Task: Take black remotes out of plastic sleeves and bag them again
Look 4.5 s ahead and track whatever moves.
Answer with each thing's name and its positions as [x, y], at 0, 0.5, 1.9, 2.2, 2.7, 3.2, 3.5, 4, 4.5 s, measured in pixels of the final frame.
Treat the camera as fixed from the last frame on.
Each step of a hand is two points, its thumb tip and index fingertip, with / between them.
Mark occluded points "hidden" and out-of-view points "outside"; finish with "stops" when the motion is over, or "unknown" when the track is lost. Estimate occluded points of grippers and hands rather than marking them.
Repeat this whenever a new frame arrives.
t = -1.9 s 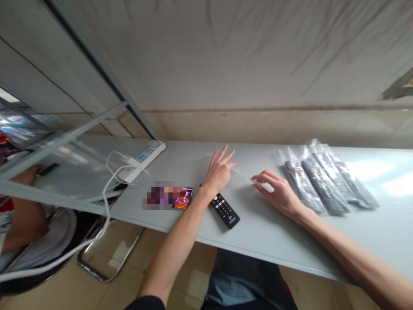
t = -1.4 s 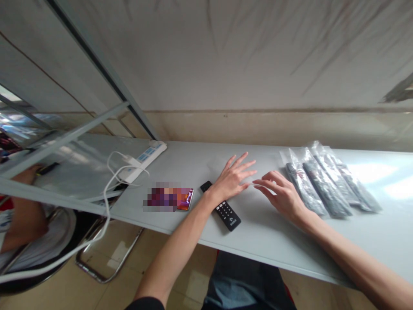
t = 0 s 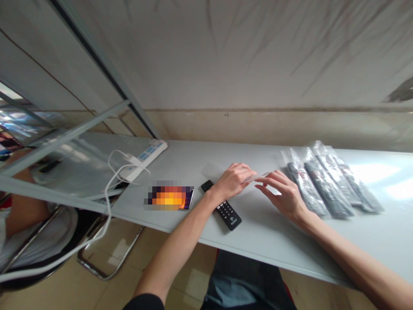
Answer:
left hand: [255, 180]/[257, 179] [253, 179]/[250, 180] [243, 177]/[261, 171] [239, 179]/[262, 171] [255, 182]/[256, 180] [256, 182]/[254, 181] [251, 181]/[253, 179] [250, 183]/[254, 178] [245, 179]/[252, 176]
right hand: [259, 186]/[253, 181] [261, 184]/[258, 179] [266, 181]/[263, 182] [266, 182]/[264, 182] [265, 180]/[271, 187] [260, 187]/[254, 182] [261, 185]/[261, 182] [260, 185]/[255, 185] [262, 184]/[255, 175]

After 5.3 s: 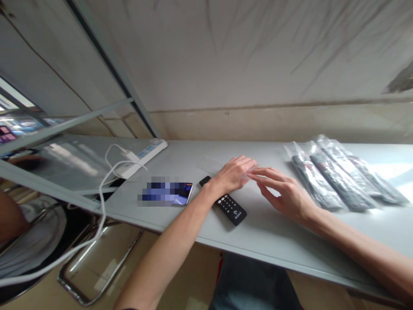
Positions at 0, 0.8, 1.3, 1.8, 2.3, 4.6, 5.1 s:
black remote control: [224, 201] [224, 201] [224, 201] [225, 201] [228, 193] [276, 165] [277, 167]
clear plastic sleeve: [225, 171] [230, 167] [233, 170] [240, 168] [234, 162] [233, 168] [233, 170]
left hand: [250, 174]/[253, 176] [241, 172]/[259, 171] [254, 176]/[252, 180] [247, 167]/[251, 167] [243, 161]/[245, 163] [243, 169]/[248, 167] [245, 173]/[249, 170]
right hand: [261, 184]/[243, 178] [257, 189]/[242, 176] [258, 188]/[245, 184] [243, 227]/[227, 218] [244, 201]/[239, 185] [307, 155]/[301, 150] [302, 151]/[303, 150]

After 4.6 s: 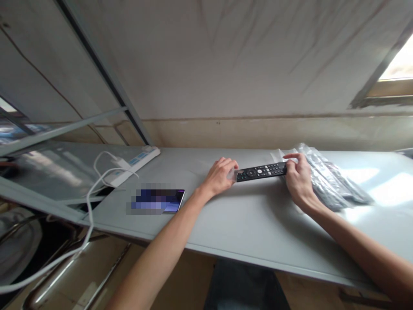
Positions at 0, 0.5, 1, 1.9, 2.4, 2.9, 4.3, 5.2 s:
black remote control: [263, 171] [264, 173] [259, 171] [242, 176] [241, 181] [252, 170] [241, 174] [240, 175]
clear plastic sleeve: [223, 175] [223, 177] [221, 177] [211, 172] [225, 175] [225, 168] [223, 174] [225, 176]
left hand: [233, 175]/[238, 173] [235, 179]/[239, 176] [233, 180]/[239, 174] [237, 176]/[240, 174] [241, 176]/[243, 179] [229, 173]/[235, 151] [232, 179]/[233, 175] [233, 178]/[234, 175]
right hand: [288, 161]/[284, 157] [284, 158]/[285, 157] [279, 156]/[286, 156] [257, 171]/[257, 171] [250, 182]/[246, 176] [271, 159]/[276, 162] [261, 164]/[267, 163] [259, 166]/[267, 178]

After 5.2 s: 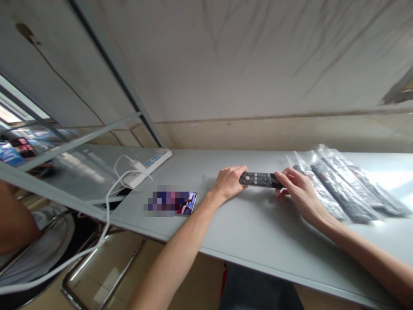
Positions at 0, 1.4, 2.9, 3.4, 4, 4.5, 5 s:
black remote control: [254, 179] [249, 182] [283, 182] [289, 179] stops
clear plastic sleeve: [237, 179] [243, 182] [281, 177] [287, 176] stops
left hand: [246, 181]/[246, 179] [258, 187]/[260, 173] [247, 182]/[249, 189] [238, 185]/[245, 184] [239, 190]/[250, 189] [240, 188]/[250, 189] [241, 182]/[251, 186]
right hand: [274, 172]/[283, 184] [281, 170]/[275, 175] [283, 190]/[277, 187] [282, 192]/[270, 192] [286, 199]/[271, 199] stops

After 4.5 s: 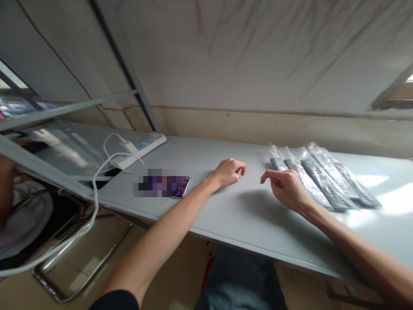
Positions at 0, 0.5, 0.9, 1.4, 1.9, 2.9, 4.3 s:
right hand: [274, 186]/[261, 186] [276, 185]/[262, 184] [278, 179]/[261, 172] [280, 189]/[265, 183] [279, 187]/[264, 184] [276, 173]/[267, 168] [275, 174]/[265, 170]

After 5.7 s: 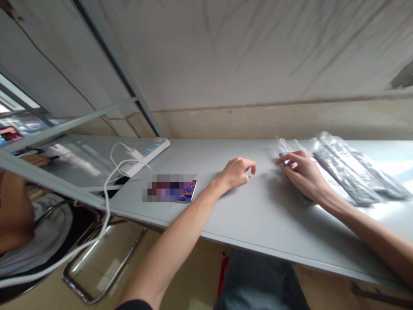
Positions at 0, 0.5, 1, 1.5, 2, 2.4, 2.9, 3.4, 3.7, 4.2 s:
black remote control: [292, 166] [292, 166] [292, 167] [284, 169] [275, 170] [272, 171] [269, 170] [267, 169] [266, 166] [266, 165]
clear plastic sleeve: [290, 163] [290, 163] [288, 163] [279, 165] [270, 165] [266, 167] [262, 167] [260, 167] [259, 164] [257, 164]
left hand: [242, 176]/[254, 177] [241, 176]/[254, 177] [242, 176]/[253, 176] [239, 174]/[250, 174] [238, 170]/[250, 171] [242, 165]/[253, 166] [257, 167]/[268, 161] [257, 168]/[264, 160] [257, 167]/[262, 156] [254, 167]/[257, 157]
right hand: [286, 168]/[277, 165] [287, 168]/[277, 165] [284, 168]/[275, 165] [279, 171]/[269, 167] [272, 177]/[260, 169] [271, 179]/[258, 175] [275, 175]/[260, 169] [274, 174]/[264, 165] [276, 173]/[269, 163] [274, 174]/[275, 160]

